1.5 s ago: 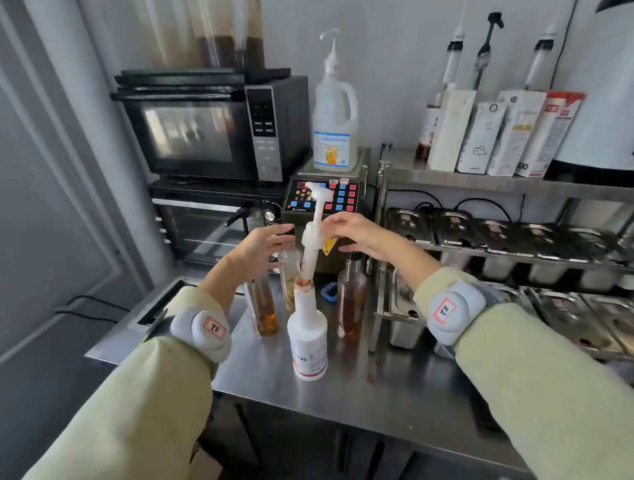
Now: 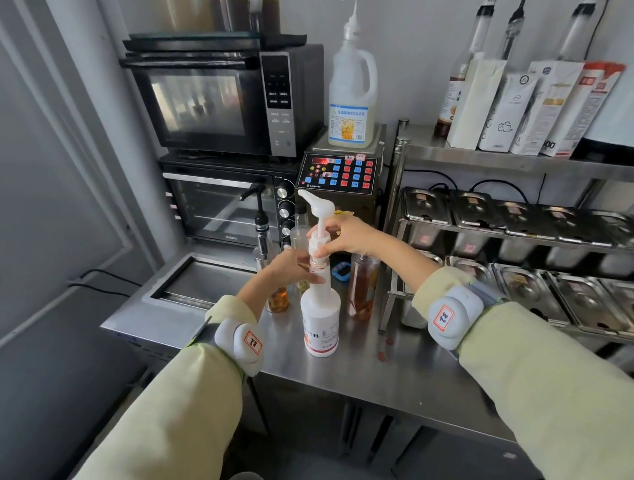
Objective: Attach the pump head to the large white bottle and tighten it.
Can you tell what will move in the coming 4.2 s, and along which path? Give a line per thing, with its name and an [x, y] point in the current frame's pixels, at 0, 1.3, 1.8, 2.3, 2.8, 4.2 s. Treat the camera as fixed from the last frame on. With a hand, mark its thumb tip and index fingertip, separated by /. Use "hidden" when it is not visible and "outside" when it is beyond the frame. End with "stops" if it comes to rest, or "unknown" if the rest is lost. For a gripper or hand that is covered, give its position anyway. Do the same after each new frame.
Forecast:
white pump head: [320, 222] [319, 234] [319, 236] stops
left hand: [324, 279]/[320, 261] [328, 291]/[320, 270] stops
right hand: [315, 255]/[308, 238] [318, 265]/[308, 248] [319, 267]/[308, 250] [321, 269]/[312, 250] [320, 269]/[321, 250] [306, 278]/[317, 250]

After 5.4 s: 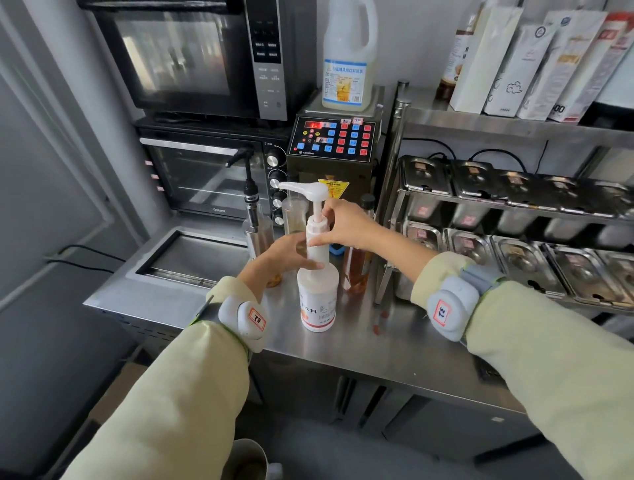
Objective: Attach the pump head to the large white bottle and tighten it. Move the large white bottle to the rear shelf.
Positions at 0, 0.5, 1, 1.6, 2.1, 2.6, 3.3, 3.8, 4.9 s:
white pump head: [317, 207] [318, 206] [319, 208] [315, 206] [313, 206] [315, 209] [327, 115] outside outside
large white bottle with grapefruit label: [317, 293] [317, 293] [317, 293] [316, 291] [316, 292] [316, 293] [318, 252] [362, 158] [433, 46]
left hand: [324, 265]/[318, 243] [323, 266]/[317, 245] [323, 265]/[319, 243] [322, 264]/[317, 243] [322, 264]/[315, 247] [320, 269]/[317, 244] [323, 212]/[328, 205] [377, 78]/[376, 79] outside
right hand: [307, 242]/[320, 220] [303, 241]/[313, 215] [309, 244]/[309, 219] [313, 236]/[310, 218] [307, 235]/[313, 215] [306, 249]/[309, 218] [317, 175]/[315, 152] [371, 13]/outside outside

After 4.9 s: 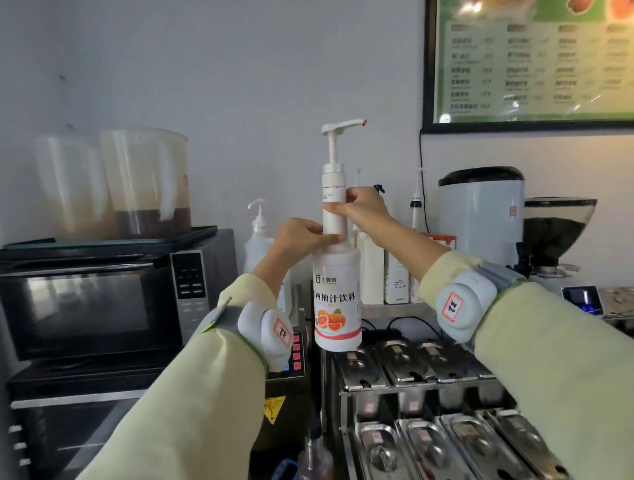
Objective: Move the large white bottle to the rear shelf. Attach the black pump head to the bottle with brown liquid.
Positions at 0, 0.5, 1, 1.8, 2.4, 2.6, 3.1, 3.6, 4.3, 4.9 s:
white pump head: [334, 156] [337, 158] [334, 182] [343, 192] [344, 192] [342, 194] [342, 194] [342, 194] [342, 194] hidden
large white bottle with grapefruit label: [337, 292] [341, 259] [335, 265] [341, 272] stops
left hand: [344, 234]/[330, 241] [346, 215]/[335, 223] [341, 228]/[335, 231] [347, 236]/[342, 237] [333, 221]/[317, 220] [319, 213]/[316, 218] [255, 229]/[256, 232] [156, 318]/[156, 321] [114, 454]/[120, 428] outside/[168, 467]
right hand: [322, 205]/[328, 203] [332, 194]/[335, 194] [330, 211]/[332, 210] [336, 219]/[340, 219] [348, 202]/[355, 198] [338, 199]/[337, 195] [285, 226]/[280, 223] [197, 325]/[190, 318] [187, 421]/[188, 402] [164, 462]/[162, 438]

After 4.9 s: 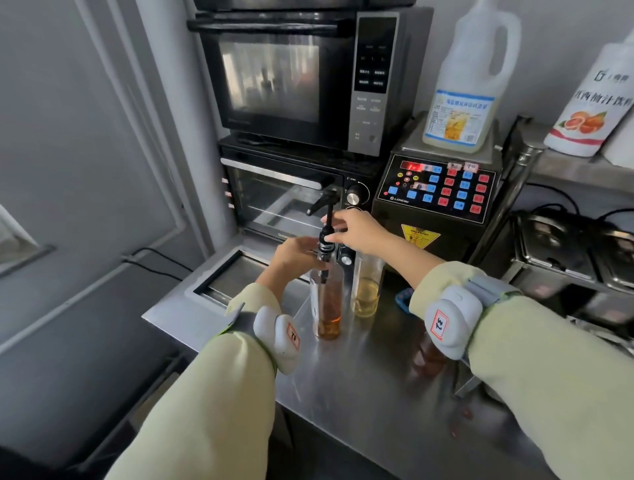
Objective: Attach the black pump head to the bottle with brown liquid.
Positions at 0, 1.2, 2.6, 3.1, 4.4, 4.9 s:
left hand: [330, 267]/[324, 247] [332, 267]/[322, 261] [332, 267]/[319, 262] [333, 267]/[322, 263] stops
right hand: [324, 240]/[323, 223] [320, 247]/[333, 238] [311, 246]/[330, 239] [324, 251]/[321, 234] [321, 252]/[315, 237] [319, 252]/[321, 237]

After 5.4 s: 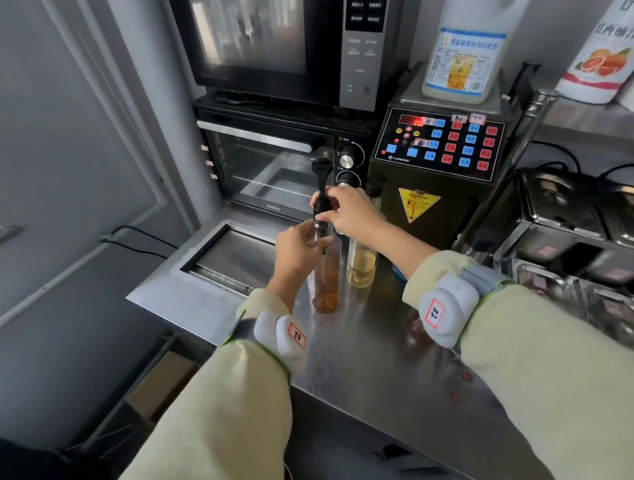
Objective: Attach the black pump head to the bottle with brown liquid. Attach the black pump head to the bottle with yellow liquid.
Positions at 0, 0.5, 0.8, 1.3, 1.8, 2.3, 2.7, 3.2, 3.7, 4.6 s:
clear black-capped bottle of yellow liquid: [363, 255] [363, 255] [363, 255] [363, 255] [363, 255] [363, 255] [368, 247] [367, 246] [369, 247] [431, 242]
left hand: [331, 235]/[324, 236] [334, 237]/[326, 228] [333, 235]/[323, 233] [300, 231]/[297, 191] [304, 259]/[292, 252] [400, 239]/[376, 213] [392, 213]/[366, 187] [382, 201]/[366, 194] [391, 198]/[375, 198] [475, 202]/[458, 198]
right hand: [315, 217]/[311, 205] [321, 220]/[315, 205] [318, 215]/[315, 204] [383, 171]/[375, 149] [435, 159]/[429, 143] [477, 187]/[474, 173] [489, 210]/[485, 196] [478, 245]/[467, 228] [476, 245]/[467, 238] [472, 185]/[470, 164]

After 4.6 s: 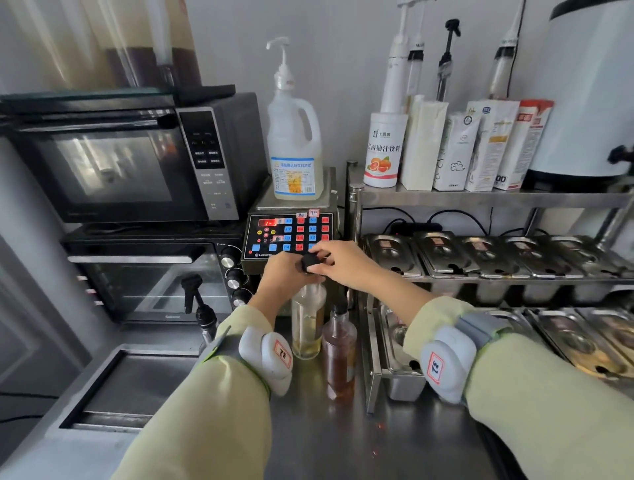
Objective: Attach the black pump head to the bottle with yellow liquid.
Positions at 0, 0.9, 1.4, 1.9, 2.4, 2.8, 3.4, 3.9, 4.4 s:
clear black-capped bottle of yellow liquid: [308, 315] [321, 281] [335, 230] [364, 201] [355, 222] [353, 244] [353, 263] [353, 255] [351, 271]
left hand: [321, 278]/[306, 279] [334, 276]/[320, 242] [352, 208]/[332, 182] [385, 177]/[359, 155] [373, 205]/[351, 187] [368, 230]/[346, 214] [343, 204]/[334, 181] [360, 221]/[349, 209] [341, 213]/[346, 201]
right hand: [310, 269]/[307, 252] [325, 221]/[322, 211] [327, 145]/[333, 131] [358, 117]/[365, 109] [351, 159]/[355, 150] [349, 188]/[352, 175] [349, 222]/[351, 209] [348, 209]/[353, 200] [349, 230]/[350, 215]

